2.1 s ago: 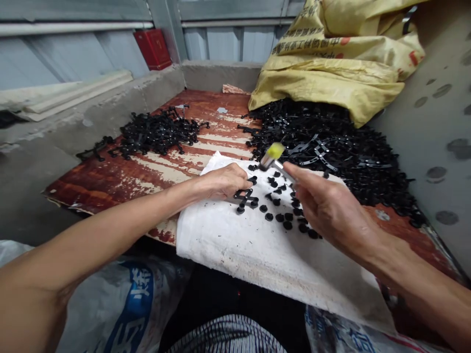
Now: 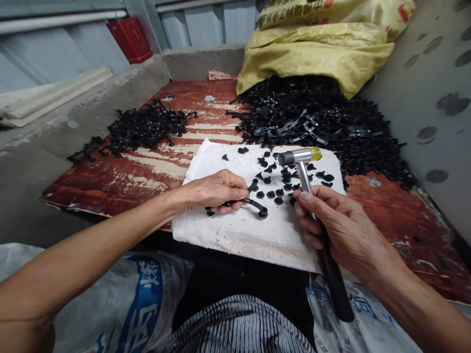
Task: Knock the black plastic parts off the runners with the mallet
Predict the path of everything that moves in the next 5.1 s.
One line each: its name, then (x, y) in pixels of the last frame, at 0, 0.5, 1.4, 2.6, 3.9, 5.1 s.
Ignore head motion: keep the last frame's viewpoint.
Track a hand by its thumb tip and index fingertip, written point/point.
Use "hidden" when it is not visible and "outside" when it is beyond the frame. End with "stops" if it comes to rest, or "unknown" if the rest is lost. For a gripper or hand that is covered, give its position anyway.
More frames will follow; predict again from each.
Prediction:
mallet with yellow and black head: (313, 211) (313, 210) (285, 180) (346, 189) (369, 205) (372, 221)
black plastic branched runner: hidden hidden hidden hidden (323, 160) (314, 172)
left hand: (249, 197)/(241, 204) (250, 198)/(240, 206) (247, 198)/(238, 204) (220, 119)/(218, 121) (302, 161)/(297, 157) (319, 145)/(301, 159)
right hand: (292, 192)/(304, 205) (292, 192)/(303, 205) (311, 195)/(282, 164) (349, 171)/(331, 168) (372, 170)/(353, 165) (373, 191)/(345, 194)

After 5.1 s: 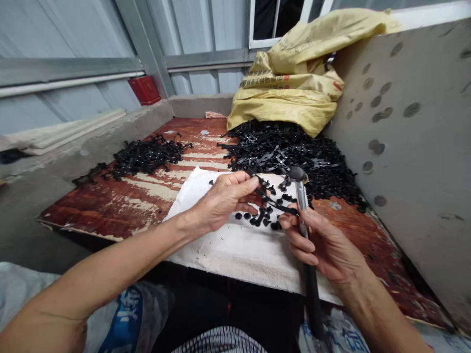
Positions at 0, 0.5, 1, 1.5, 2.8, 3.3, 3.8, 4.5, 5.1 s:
mallet with yellow and black head: (306, 235) (300, 236) (285, 234) (262, 233) (277, 229) (276, 230) (275, 230) (278, 233) (259, 212)
black plastic branched runner: (266, 198) (217, 238) (236, 242) (233, 251) (217, 227) stops
left hand: (266, 179)/(257, 188) (236, 223)/(227, 225) (249, 231)/(248, 242) (247, 235)/(240, 248) (237, 223)/(223, 228) stops
right hand: (301, 213)/(291, 215) (298, 206)/(289, 211) (267, 218)/(270, 215) (241, 220)/(248, 221) (265, 214)/(268, 214) (265, 214)/(267, 215) (265, 215)/(267, 215) (268, 213)/(261, 215) (274, 229)/(254, 203)

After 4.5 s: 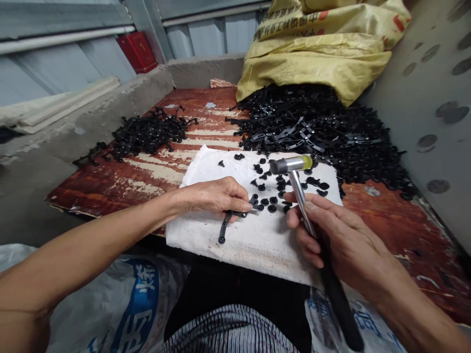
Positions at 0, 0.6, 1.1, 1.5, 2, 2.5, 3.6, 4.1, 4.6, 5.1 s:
mallet with yellow and black head: (309, 226) (284, 199) (322, 188) (276, 197) (337, 225) (337, 225) (309, 207) (348, 193) (288, 205) (322, 218)
black plastic branched runner: (230, 214) (231, 217) (231, 213) (231, 214) (237, 209) (243, 212) (243, 213) (243, 213) (242, 213) (248, 204)
left hand: (255, 213)/(237, 215) (256, 211)/(240, 216) (256, 211)/(239, 216) (255, 212)/(240, 217) (258, 199)/(244, 204) (264, 201)/(250, 208) (258, 201)/(250, 211) (259, 201)/(251, 211) (256, 200)/(250, 212) (259, 196)/(251, 190)
right hand: (297, 200)/(284, 202) (303, 220)/(279, 189) (322, 216)/(310, 170) (309, 226)/(282, 191) (326, 205)/(320, 183) (329, 206)/(324, 182) (317, 222)/(298, 191) (337, 224)/(329, 179) (317, 228)/(293, 195) (308, 206)/(300, 202)

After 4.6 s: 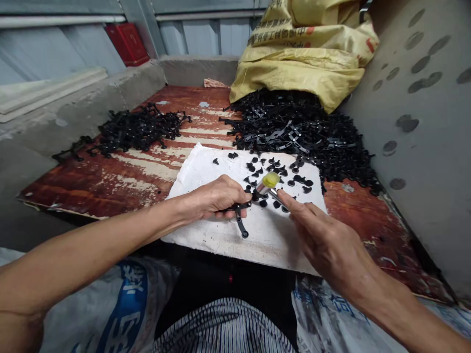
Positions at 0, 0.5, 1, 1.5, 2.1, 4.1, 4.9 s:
mallet with yellow and black head: (280, 199) (309, 210) (308, 213) (309, 214) (307, 213) (293, 206) (314, 214)
black plastic branched runner: (238, 208) (244, 199) (244, 195) (244, 194) (244, 195) (244, 194) (236, 199)
left hand: (250, 196)/(245, 206) (254, 191)/(247, 186) (252, 193)/(241, 188) (253, 193)/(244, 187) stops
right hand: (305, 218)/(285, 189) (297, 199)/(290, 197) (297, 200)/(295, 203) (299, 201)/(293, 199) (298, 203)/(290, 197) (325, 233)/(299, 197) (316, 230)/(306, 198)

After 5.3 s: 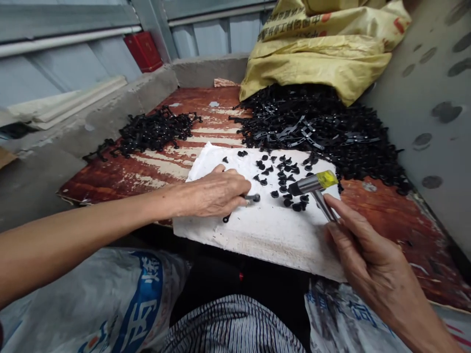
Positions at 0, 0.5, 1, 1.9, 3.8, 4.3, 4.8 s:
mallet with yellow and black head: (328, 211) (333, 210) (332, 210) (332, 209) (355, 188) (356, 209) (359, 211)
black plastic branched runner: (239, 199) (242, 194) (249, 195) (252, 195) (251, 197) hidden hidden
left hand: (243, 203)/(238, 205) (259, 181)/(252, 186) (262, 190)/(257, 187) (265, 190)/(258, 187) (265, 194)/(260, 189) (185, 100)/(181, 100) (257, 129)/(258, 123)
right hand: (330, 227)/(321, 193) (333, 225)/(325, 192) (333, 223)/(325, 192) (333, 224)/(326, 194) (336, 215)/(316, 182) (353, 196)/(342, 182) unknown

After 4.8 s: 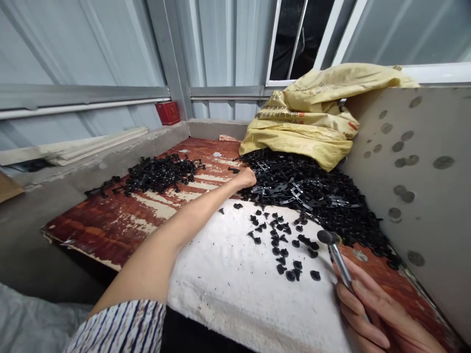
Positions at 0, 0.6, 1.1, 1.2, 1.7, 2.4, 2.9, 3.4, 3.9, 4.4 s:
black plastic branched runner: hidden (236, 218) (207, 213) (207, 212) (212, 210) (217, 214) (233, 210) (217, 203) (230, 201) (213, 215)
left hand: (254, 185)/(255, 181) (242, 218)/(243, 210) (217, 217)/(215, 206) (218, 212)/(214, 202) (224, 213)/(221, 206) (230, 217)/(230, 212) (244, 212)/(245, 211) (230, 203)/(229, 198) (243, 203)/(241, 200) (227, 219)/(221, 212)

